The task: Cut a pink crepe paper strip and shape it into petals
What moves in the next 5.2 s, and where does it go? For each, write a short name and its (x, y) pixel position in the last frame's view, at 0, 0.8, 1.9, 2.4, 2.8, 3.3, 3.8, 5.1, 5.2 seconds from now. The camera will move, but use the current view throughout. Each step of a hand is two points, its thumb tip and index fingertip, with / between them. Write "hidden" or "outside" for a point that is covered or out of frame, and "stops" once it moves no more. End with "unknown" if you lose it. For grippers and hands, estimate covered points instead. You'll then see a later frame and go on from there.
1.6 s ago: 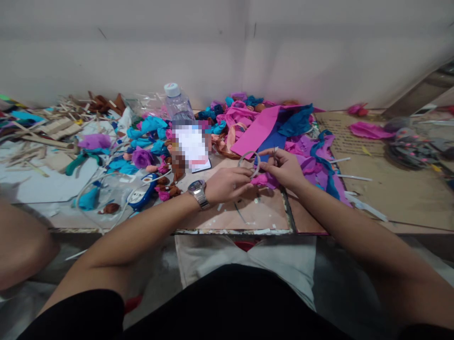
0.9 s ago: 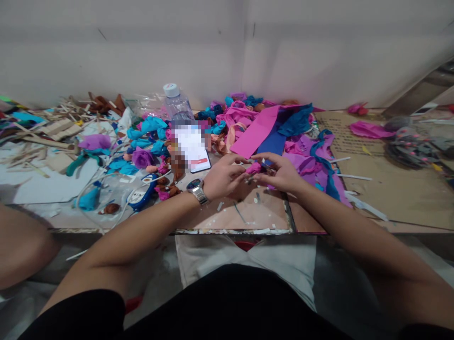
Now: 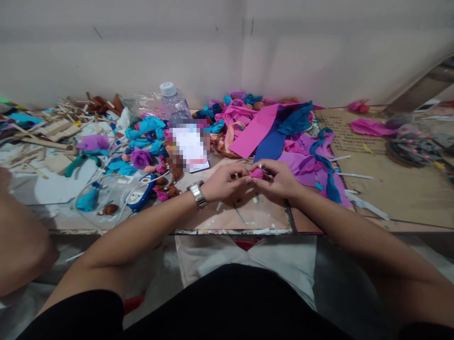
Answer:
pink crepe paper flower bud: (257, 174) (257, 176) (261, 177) (260, 175) (253, 161) (248, 159) (255, 172) stops
small metal scissors: hidden hidden hidden (272, 178) (272, 173) (261, 175) (264, 177) (266, 173) (266, 173)
left hand: (254, 179)/(249, 182) (254, 179)/(252, 182) (257, 181)/(255, 183) (256, 182)/(253, 184) (248, 166)/(247, 170) (247, 164)/(245, 170) (253, 173)/(251, 182) (250, 180)/(257, 174) (249, 180)/(256, 175)
right hand: (252, 181)/(251, 175) (252, 183)/(250, 175) (254, 184)/(251, 173) (253, 184)/(254, 164) (255, 178)/(261, 153) (255, 180)/(255, 174) (253, 182)/(250, 167) (254, 179)/(251, 171) (254, 179)/(251, 171)

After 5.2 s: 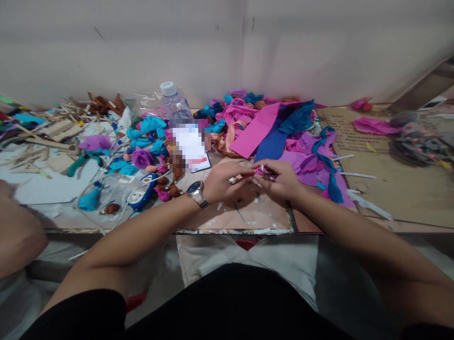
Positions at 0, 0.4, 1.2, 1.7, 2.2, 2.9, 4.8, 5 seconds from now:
pink crepe paper flower bud: (258, 171) (259, 171) (259, 171) (257, 164) (254, 162) (254, 166) stops
small metal scissors: (267, 173) (268, 172) (269, 173) (275, 170) (273, 171) hidden (259, 185) (261, 180)
left hand: (250, 180)/(257, 174) (250, 179)/(257, 172) (251, 177)/(256, 172) (249, 168)/(250, 164) (248, 166)/(248, 162) (247, 169)/(250, 164) (250, 160)/(246, 177) (250, 160)/(241, 181)
right hand: (255, 179)/(252, 170) (254, 178)/(252, 165) (253, 182)/(253, 162) (262, 174)/(270, 160) (262, 172)/(268, 167) (262, 172)/(258, 172) (256, 184)/(262, 183) (255, 179)/(259, 167)

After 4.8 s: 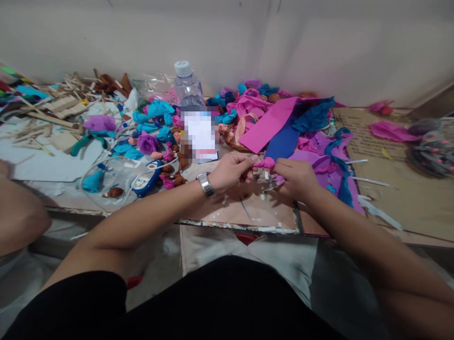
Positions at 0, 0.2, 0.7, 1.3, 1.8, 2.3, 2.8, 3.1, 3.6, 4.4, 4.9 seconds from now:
small metal scissors: (268, 182) (272, 177) (283, 170) (283, 171) (284, 166) (268, 176) hidden hidden hidden (266, 185) (266, 184)
left hand: (264, 155)/(256, 172) (263, 155)/(251, 177) (266, 163)/(261, 167) (264, 174)/(264, 171) (263, 165)/(263, 164) (264, 167)/(262, 169) (264, 175)/(263, 172) (265, 178)/(262, 172) (264, 170)/(261, 167) (261, 176)/(261, 173) (261, 178)/(263, 175)
right hand: (265, 181)/(272, 180) (265, 176)/(272, 163) (268, 172)/(266, 163) (266, 170)/(265, 165) (266, 177)/(276, 153) (265, 190)/(274, 177) (266, 193)/(277, 178) (265, 194)/(278, 179) (268, 199)/(279, 181) (264, 192)/(279, 180) (265, 191)/(279, 180)

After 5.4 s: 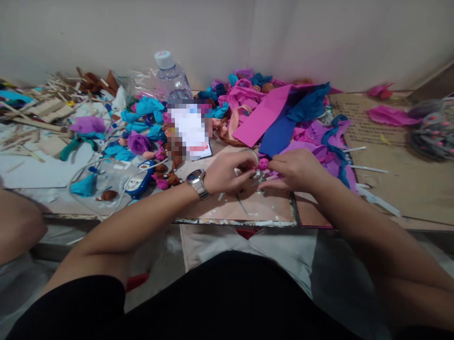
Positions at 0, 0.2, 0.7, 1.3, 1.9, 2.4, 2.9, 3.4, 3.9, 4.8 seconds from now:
left hand: (254, 173)/(257, 168) (255, 172)/(262, 169) (253, 171)/(261, 166) (253, 172)/(262, 173) (253, 171)/(260, 172) (252, 166)/(260, 164) (253, 172)/(263, 172) (251, 174)/(262, 175) (251, 176)/(260, 177) (252, 178)/(261, 180)

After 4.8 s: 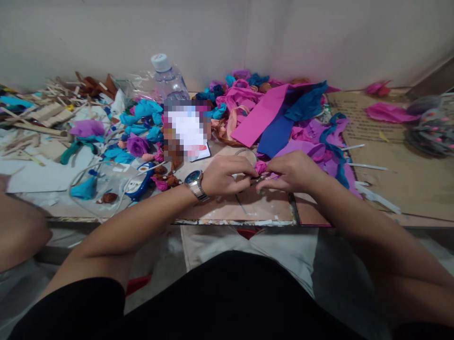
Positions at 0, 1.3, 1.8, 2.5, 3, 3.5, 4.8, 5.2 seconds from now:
pink crepe paper flower bud: (260, 167) (257, 152) (265, 161) (261, 167) (262, 163) (264, 164) (266, 171) (264, 162)
left hand: (250, 178)/(260, 179) (246, 151)/(244, 146) (257, 165)/(252, 160) (256, 169)/(253, 167) (255, 165)/(255, 163) (257, 169)/(258, 165) (253, 173)/(261, 175) (254, 166)/(256, 166)
right hand: (258, 190)/(270, 178) (257, 168)/(262, 151) (258, 164)/(258, 160) (257, 163)/(259, 157) (254, 168)/(259, 161) (255, 166)/(259, 162) (259, 168)/(253, 158) (255, 165)/(256, 160)

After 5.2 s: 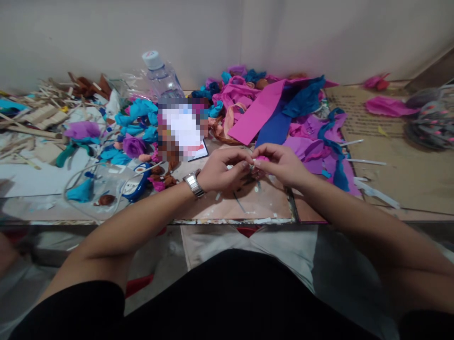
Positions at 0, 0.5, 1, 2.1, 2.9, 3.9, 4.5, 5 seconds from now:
pink crepe paper flower bud: (262, 160) (263, 163) (260, 161) (251, 154) (176, 175) (182, 174) stops
pink crepe paper strip: (256, 112) (256, 112) (256, 112) (256, 112) (256, 112) (256, 112) (257, 108) (275, 99)
dark blue crepe paper strip: (273, 130) (273, 130) (273, 130) (273, 130) (273, 130) (273, 130) (273, 130) (263, 134)
left hand: (252, 164)/(254, 164) (254, 167)/(255, 166) (253, 167)/(250, 161) (253, 174)/(254, 170) (253, 185)/(261, 178) (246, 173)/(249, 170) (248, 172)/(249, 170) (241, 154)/(239, 153)
right hand: (252, 163)/(253, 158) (256, 166)/(253, 167) (252, 168)/(251, 160) (237, 162)/(236, 161) (182, 172)/(173, 169) (249, 136)/(252, 131) (258, 132)/(253, 129) (262, 125)/(256, 130)

